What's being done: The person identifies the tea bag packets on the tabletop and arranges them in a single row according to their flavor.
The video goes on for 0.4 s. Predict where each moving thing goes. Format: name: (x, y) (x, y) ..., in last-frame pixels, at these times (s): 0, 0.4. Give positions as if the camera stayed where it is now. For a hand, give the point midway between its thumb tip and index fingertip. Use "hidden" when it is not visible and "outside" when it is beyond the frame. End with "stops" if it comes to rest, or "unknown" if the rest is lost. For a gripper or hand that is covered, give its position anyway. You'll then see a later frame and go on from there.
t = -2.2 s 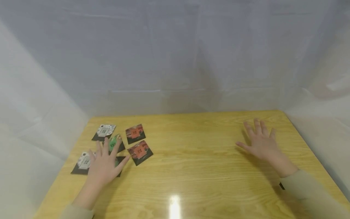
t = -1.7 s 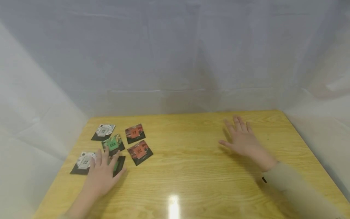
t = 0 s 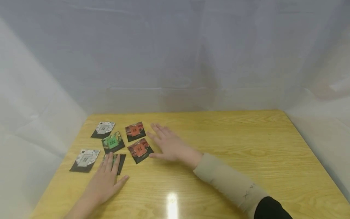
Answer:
right hand: (144, 142) (134, 152)

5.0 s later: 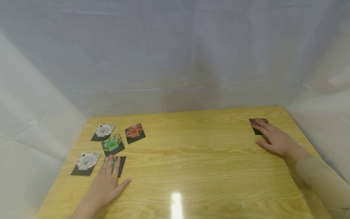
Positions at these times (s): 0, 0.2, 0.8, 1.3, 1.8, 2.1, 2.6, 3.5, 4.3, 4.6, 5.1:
red tea bag packet: (135, 133) (135, 133) (135, 133) (135, 133) (135, 133) (135, 133) (135, 133) (135, 133) (135, 133) (138, 132) (156, 127)
right hand: (247, 133) (247, 133) (244, 131) (231, 127) (210, 124) (196, 125) (173, 128) (141, 137) (130, 146) (134, 144) (151, 140)

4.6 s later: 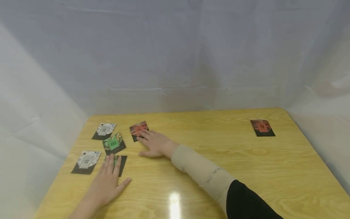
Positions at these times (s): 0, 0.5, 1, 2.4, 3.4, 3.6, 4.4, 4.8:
red tea bag packet: (139, 131) (158, 126) (177, 124) (222, 125) (234, 128) stops
right hand: (135, 144) (152, 139) (172, 137) (213, 139) (226, 142) (228, 143) unknown

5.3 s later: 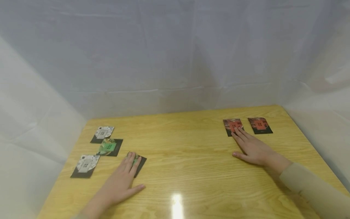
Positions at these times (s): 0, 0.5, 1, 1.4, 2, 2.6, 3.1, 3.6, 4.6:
green tea bag packet: (133, 164) (157, 149) (181, 136) (195, 132) (195, 132) (204, 129) (209, 129) stops
left hand: (141, 167) (162, 155) (185, 143) (198, 140) (201, 140) (207, 141) (210, 140) (212, 139) (196, 139)

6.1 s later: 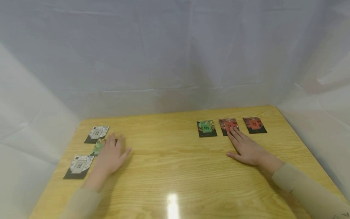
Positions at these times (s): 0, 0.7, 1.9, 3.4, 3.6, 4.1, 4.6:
green tea bag packet: (103, 147) (109, 146) (158, 130) (184, 130) (184, 130) (184, 130) hidden
left hand: (123, 140) (121, 148) (163, 141) (189, 137) unknown

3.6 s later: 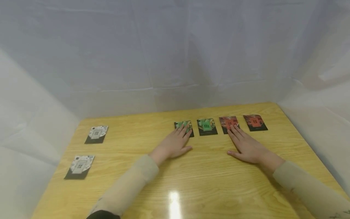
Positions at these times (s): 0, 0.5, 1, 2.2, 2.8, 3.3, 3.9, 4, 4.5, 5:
white tea bag packet: (97, 135) (97, 135) (97, 135) (97, 135) (97, 135) (97, 135) (97, 135) (97, 135) (98, 134) (108, 132)

